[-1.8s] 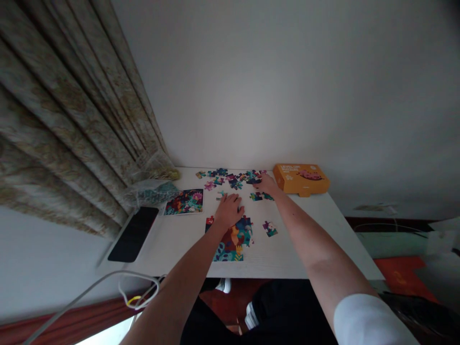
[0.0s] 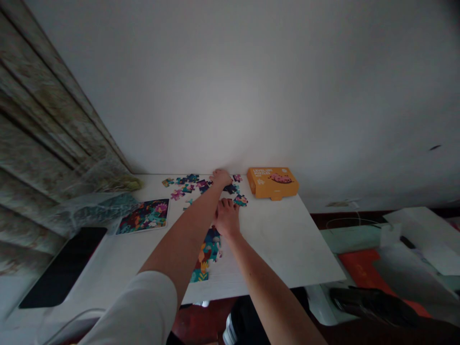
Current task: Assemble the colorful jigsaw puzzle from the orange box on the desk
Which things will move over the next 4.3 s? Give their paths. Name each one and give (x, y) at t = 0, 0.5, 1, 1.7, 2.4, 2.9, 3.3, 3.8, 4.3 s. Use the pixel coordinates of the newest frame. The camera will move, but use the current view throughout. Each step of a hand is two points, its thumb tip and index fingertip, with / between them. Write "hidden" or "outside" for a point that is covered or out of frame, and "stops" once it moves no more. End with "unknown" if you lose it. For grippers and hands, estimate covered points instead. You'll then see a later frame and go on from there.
dark puzzle edge piece with red-orange motif: hidden (233, 179) (226, 178) (168, 232) (176, 237) (177, 233) stops
left hand: (231, 182)/(225, 174) (235, 177)/(237, 176) (222, 177)/(217, 172) (170, 225)/(169, 218) (176, 223)/(181, 216) (181, 235)/(185, 226) (186, 244)/(189, 231) (188, 251)/(189, 232) (188, 250)/(190, 233)
right hand: (215, 209)/(216, 206) (215, 211)/(215, 204) (217, 209)/(217, 205) (215, 207)/(217, 206) (200, 243)/(201, 230) (200, 243)/(200, 230) (200, 243)/(200, 230) (202, 237)/(202, 230) (230, 195)/(228, 186)

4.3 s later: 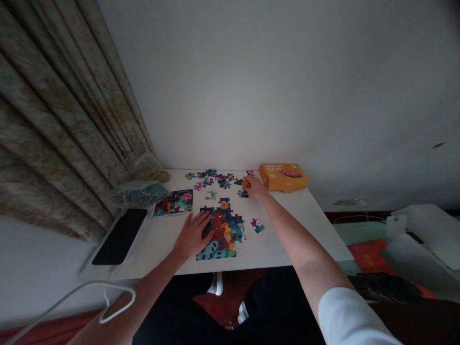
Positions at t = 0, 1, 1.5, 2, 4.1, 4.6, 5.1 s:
dark blue puzzle edge piece: hidden (248, 177) (246, 182) (232, 199) hidden (206, 203) (206, 202)
left hand: (213, 231)/(213, 218) (211, 230)/(212, 218) (211, 229)/(212, 218) (205, 221)/(207, 214) unknown
right hand: (245, 187)/(243, 180) (249, 178)/(250, 176) (246, 186)/(247, 180) (231, 199)/(235, 196) (208, 233)/(207, 222) (208, 233)/(207, 223) (216, 225)/(214, 221)

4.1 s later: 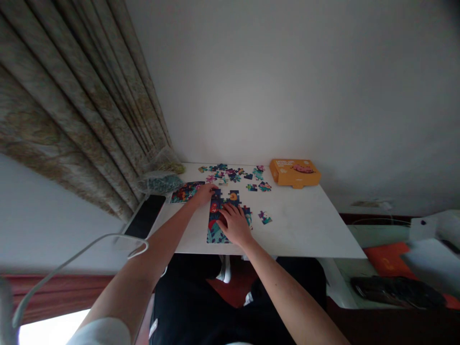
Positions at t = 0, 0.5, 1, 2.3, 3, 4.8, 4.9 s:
green and navy puzzle piece: (252, 187) (252, 187) (252, 187) (259, 187) (265, 197) stops
orange and navy puzzle piece: hidden hidden hidden hidden hidden (253, 173) (256, 182)
right hand: (218, 221)/(217, 211) (217, 220)/(216, 211) (225, 214)/(223, 210) (258, 189)/(257, 185) (265, 199)/(263, 194) (248, 173)/(249, 172) (250, 180)/(253, 178)

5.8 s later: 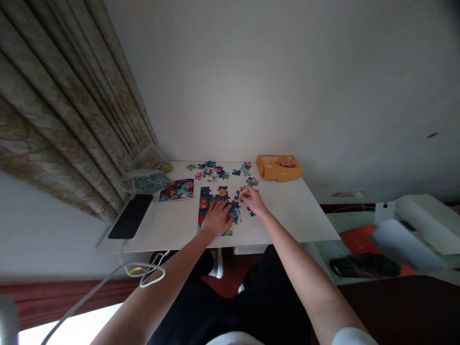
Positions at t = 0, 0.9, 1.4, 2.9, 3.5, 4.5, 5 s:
purple, white and teal puzzle piece: (251, 212) (251, 212) (251, 212) (251, 212) (254, 211) (262, 206) (262, 206)
left hand: (232, 216)/(232, 206) (232, 216)/(232, 207) (232, 216)/(231, 207) (234, 210)/(237, 203) (233, 211)/(237, 204) (245, 172)/(244, 169) (243, 176)/(241, 170)
right hand: (239, 196)/(239, 190) (233, 197)/(229, 193) (239, 194)/(236, 192) (252, 215)/(251, 206) (254, 214)/(254, 211) (258, 210)/(256, 204) (257, 209)/(255, 204)

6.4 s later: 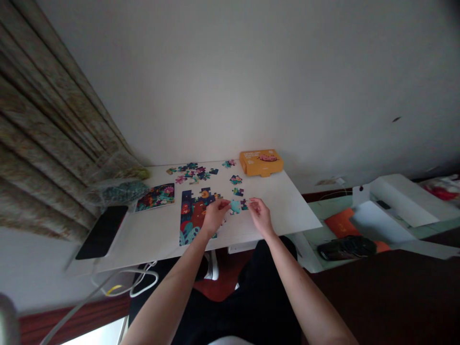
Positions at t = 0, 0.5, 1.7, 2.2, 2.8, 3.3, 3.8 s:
light teal puzzle piece: (235, 206) (235, 208) (228, 214) stops
purple, white and teal puzzle piece: (244, 204) (244, 204) (244, 204) (244, 204) (245, 204) (244, 209) (232, 223)
left hand: (229, 206)/(229, 204) (229, 210)/(227, 212) (217, 232)/(219, 222) (216, 231)/(220, 222) (215, 231)/(219, 222) (217, 230)/(220, 219) (216, 224)/(217, 214)
right hand: (247, 203)/(248, 201) (235, 213)/(235, 210) (229, 218)/(227, 213) (225, 222)/(222, 220) (248, 209)/(245, 198) (244, 208)/(244, 204) (231, 221)/(230, 217)

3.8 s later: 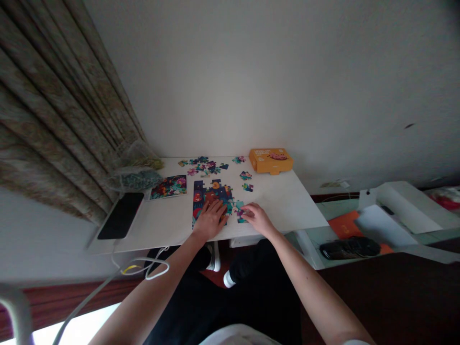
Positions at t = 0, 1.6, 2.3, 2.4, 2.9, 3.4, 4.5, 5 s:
white and green puzzle piece: (205, 172) (205, 172) (205, 171) (204, 170) (205, 171) hidden (255, 208) (248, 215)
left hand: (226, 216)/(228, 207) (224, 214)/(226, 208) (208, 174)/(202, 169) stops
right hand: (241, 214)/(240, 211) (242, 217)/(238, 213) (243, 214)/(242, 212) (243, 214)/(242, 213) (243, 214)/(242, 213) (243, 213)/(243, 213) (258, 208)/(255, 203) (253, 211)/(249, 211)

